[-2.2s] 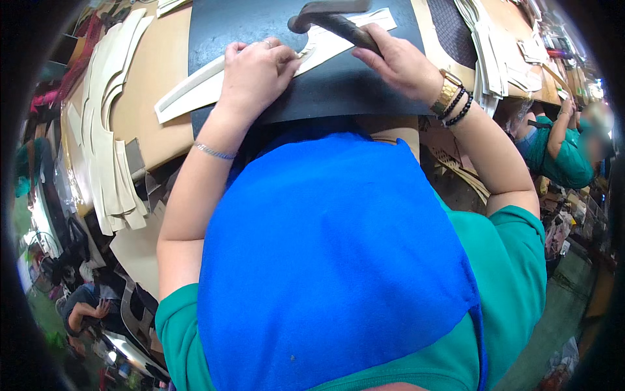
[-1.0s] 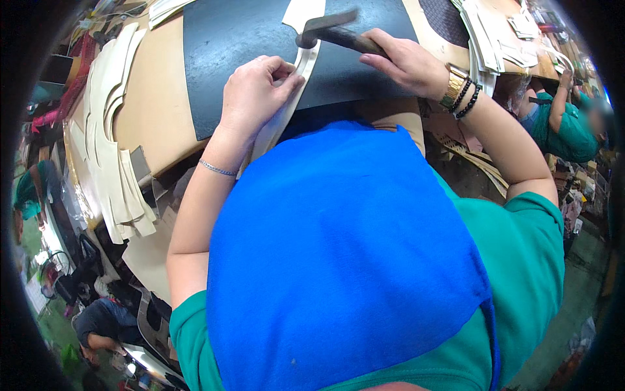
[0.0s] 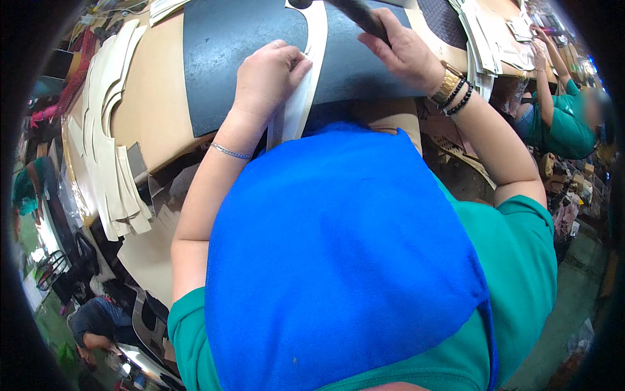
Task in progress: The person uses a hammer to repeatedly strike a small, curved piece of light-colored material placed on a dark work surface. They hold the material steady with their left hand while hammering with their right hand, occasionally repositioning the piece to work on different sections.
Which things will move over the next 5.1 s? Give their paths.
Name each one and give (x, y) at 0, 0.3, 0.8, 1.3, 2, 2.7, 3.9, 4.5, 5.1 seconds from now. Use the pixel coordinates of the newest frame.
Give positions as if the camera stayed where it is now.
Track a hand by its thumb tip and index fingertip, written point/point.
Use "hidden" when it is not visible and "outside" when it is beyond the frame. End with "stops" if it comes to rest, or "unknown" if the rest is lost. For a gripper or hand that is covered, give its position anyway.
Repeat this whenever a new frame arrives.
hammer with wooden handle: (353, 12) (346, 36) (342, 42) (334, 47) (313, 30) (307, 14) (284, 53) (375, 4) outside
curved cream leather strip: (314, 53) (314, 60) (312, 69) (307, 71) (299, 60) (303, 46) (291, 61) (311, 32) (287, 49)
left hand: (309, 63)/(297, 61) (302, 59)/(294, 53) (294, 71)/(292, 65) (287, 78)/(284, 69) (271, 82)/(264, 78) (268, 66)/(271, 54) (246, 113)/(241, 106) (287, 60)/(273, 44) (296, 56)/(300, 43)
right hand: (361, 38)/(366, 26) (360, 59)/(371, 48) (360, 63)/(371, 53) (355, 67)/(368, 55) (329, 63)/(334, 47) (321, 40)/(331, 31) (301, 75)/(305, 57) (359, 32)/(359, 27) (332, 47)/(344, 18)

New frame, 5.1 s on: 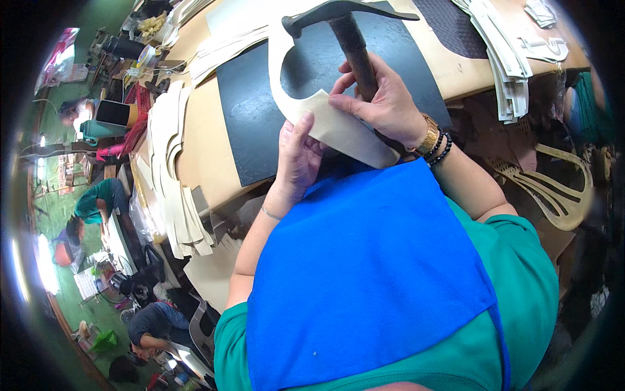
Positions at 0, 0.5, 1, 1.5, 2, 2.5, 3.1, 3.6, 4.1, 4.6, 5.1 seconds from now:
hammer with wooden handle: (352, 45) (364, 48) (368, 59) (359, 62) (346, 74) (336, 83) (368, 56) (377, 57) (369, 60) (368, 56) (423, 31)
curved cream leather strip: (298, 110) (301, 112) (302, 117) (299, 125) (325, 142) (301, 145) (140, 174) (166, 188) (162, 159) hidden hidden
curved cream leather strip: hidden hidden hidden hidden hidden hidden hidden hidden hidden (282, 26) (333, 85)
left hand: (309, 114)/(314, 98) (329, 114)/(330, 97) (329, 117)/(329, 100) (315, 129)/(259, 121) (329, 131)/(323, 125) (291, 137)/(268, 118) (124, 163)/(137, 139) (159, 164)/(160, 174) (155, 138)/(145, 132) (274, 26)/(270, 20) (338, 98)/(330, 88)
right hand: (333, 103)/(339, 70) (340, 103)/(346, 67) (348, 101)/(353, 80) (342, 121)/(347, 84) (338, 132)/(338, 97) (336, 140)/(333, 108) (366, 95)/(367, 82) (373, 83)/(376, 80) (366, 87)/(371, 82) (362, 87)/(368, 83) (408, 51)/(405, 52)

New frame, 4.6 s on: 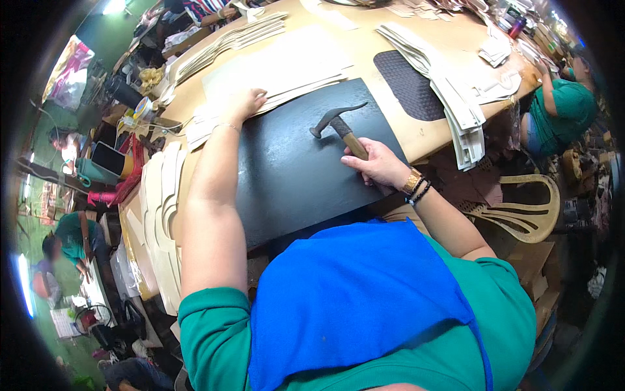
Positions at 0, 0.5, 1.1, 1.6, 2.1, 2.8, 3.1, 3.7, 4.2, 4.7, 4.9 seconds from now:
hammer with wooden handle: (345, 132) (390, 107) (373, 106) (359, 100) (357, 105) (343, 122) (348, 124) (353, 128) (349, 130) (339, 126) (337, 128)
curved cream leather strip: (268, 100) (316, 159) (329, 158) (333, 153) (325, 163) (307, 175) (305, 160) (317, 155) (321, 153) (319, 156) (317, 158)
left hand: (261, 100)/(258, 93) (320, 171)/(313, 162) (337, 117)/(333, 110) (335, 118)/(335, 113) (324, 134)/(327, 126) (335, 165)/(324, 150) (320, 164)/(310, 151) (325, 152)/(306, 150) (320, 150)/(313, 147) (315, 155)/(311, 151) (313, 159)/(307, 154)
right hand: (340, 161)/(345, 156) (378, 127)/(375, 127) (376, 122)/(389, 118) (366, 113)/(377, 105) (362, 116)/(372, 110) (350, 134)/(359, 125) (358, 140)/(367, 133) (360, 143)/(371, 139) (356, 143)/(367, 135) (348, 139)/(357, 128) (346, 141)/(353, 130)

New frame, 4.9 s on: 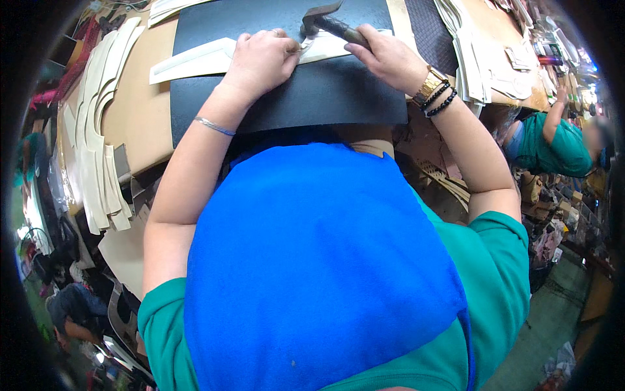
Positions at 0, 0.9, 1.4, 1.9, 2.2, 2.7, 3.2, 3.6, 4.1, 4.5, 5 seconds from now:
hammer with wooden handle: (341, 30) (325, 33) (339, 46) (337, 52) (347, 52) (343, 59) (337, 54) (336, 54) (325, 65) (316, 53) (323, 53)
curved cream leather strip: (301, 56) (288, 69) (298, 75) (303, 71) (305, 72) (304, 78) (304, 78) (301, 81) (298, 88) (303, 71) (303, 61)
left hand: (296, 56)/(290, 48) (289, 66)/(283, 57) (296, 79)/(291, 68) (302, 75)/(295, 66) (299, 71)/(294, 61) (295, 76)/(279, 64) (290, 78)/(289, 73) (279, 81)/(281, 75) (278, 105)/(274, 91) (275, 89)/(268, 79) (268, 67)/(268, 56)
right hand: (348, 47)/(358, 40) (341, 51)/(350, 43) (350, 60)/(358, 50) (344, 74)/(355, 62) (354, 70)/(366, 62) (351, 77)/(364, 69) (343, 80)/(357, 70) (342, 81)/(356, 74) (333, 87)/(346, 76) (323, 71)/(333, 60) (333, 72)/(345, 67)

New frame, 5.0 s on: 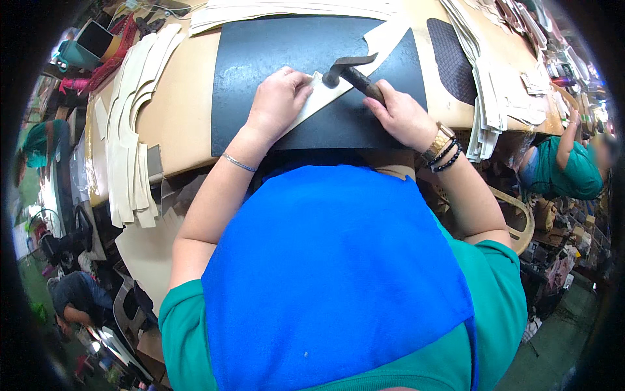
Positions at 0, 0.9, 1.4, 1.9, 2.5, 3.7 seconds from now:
hammer with wooden handle: (358, 80) (331, 77) (311, 93) (336, 85) (406, 69) (386, 67)
curved cream leather strip: (340, 86) (328, 93) (321, 102) (314, 97) (155, 69) (131, 103)
left hand: (308, 89)/(307, 79) (284, 113)/(289, 99) (266, 129)/(268, 122) (224, 132)/(220, 132) (141, 101)/(142, 96) (290, 8)/(287, 7)
right hand: (367, 99)/(378, 95) (341, 94)/(350, 84) (325, 108)/(334, 97) (350, 101)/(355, 94) (408, 83)/(398, 88) (390, 83)/(393, 87)

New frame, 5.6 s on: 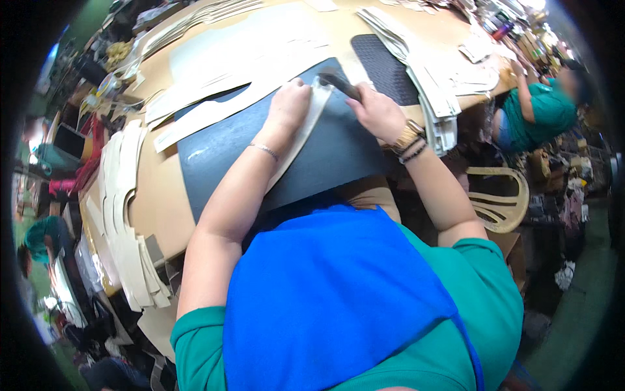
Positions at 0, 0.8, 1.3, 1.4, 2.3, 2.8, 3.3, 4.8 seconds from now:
hammer with wooden handle: (346, 88) (328, 84) (321, 99) (319, 98) (312, 106) (325, 115) (324, 118) (310, 120)
curved cream leather strip: (306, 129) (292, 153) (287, 164) (286, 164) (274, 163) (276, 148) (282, 147) (279, 152)
left hand: (306, 96)/(307, 89) (293, 119)/(295, 109) (285, 131)/(288, 121) (284, 133)/(286, 122) (292, 161)/(288, 143) (286, 155)/(273, 141) (290, 139)/(286, 135) (278, 153)/(274, 146)
right hand: (347, 102)/(356, 92) (333, 100)/(341, 95) (329, 112)/(337, 106) (326, 113)/(334, 106) (320, 121)/(327, 112) (333, 132)/(342, 125) (332, 135)/(339, 124) (319, 133)/(324, 120)

